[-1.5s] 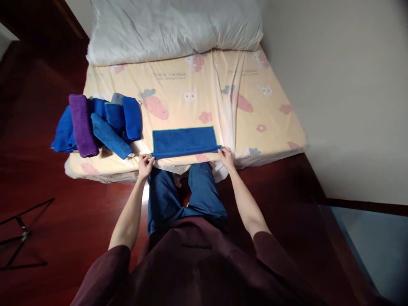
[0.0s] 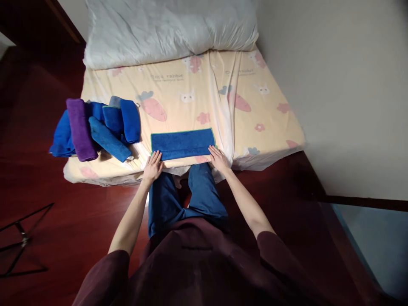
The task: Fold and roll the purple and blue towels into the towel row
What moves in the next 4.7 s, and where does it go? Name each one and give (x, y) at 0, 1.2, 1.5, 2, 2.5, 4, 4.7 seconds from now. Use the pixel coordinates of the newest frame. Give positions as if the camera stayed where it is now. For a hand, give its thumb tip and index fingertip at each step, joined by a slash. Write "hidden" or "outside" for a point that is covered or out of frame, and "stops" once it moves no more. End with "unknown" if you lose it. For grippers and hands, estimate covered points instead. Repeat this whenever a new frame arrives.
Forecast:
left hand: (163, 163)/(162, 152) (152, 158)/(150, 159) (151, 158)/(147, 158) (151, 156)/(148, 158) (164, 163)/(160, 152) (150, 152)/(150, 158) (151, 155)/(149, 152)
right hand: (211, 155)/(206, 148) (215, 147)/(216, 149) (214, 146)/(217, 147) (213, 143)/(217, 147) (211, 152)/(209, 143) (212, 139)/(214, 145) (211, 139)/(212, 143)

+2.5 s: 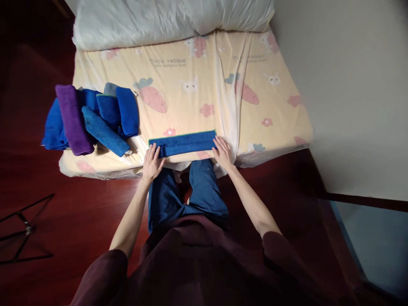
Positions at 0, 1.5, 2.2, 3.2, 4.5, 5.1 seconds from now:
blue towel with green trim: (183, 144) (183, 145) (182, 145) (183, 145) (162, 104) (137, 110)
left hand: (164, 160)/(159, 148) (149, 148)/(149, 154) (150, 152)/(148, 147) (160, 149)/(160, 147) (156, 143)/(153, 138) (145, 139)/(142, 136)
right hand: (213, 148)/(212, 140) (215, 135)/(216, 141) (213, 135)/(214, 138) (211, 141)/(212, 145) (157, 71)/(163, 66) (102, 84)/(106, 70)

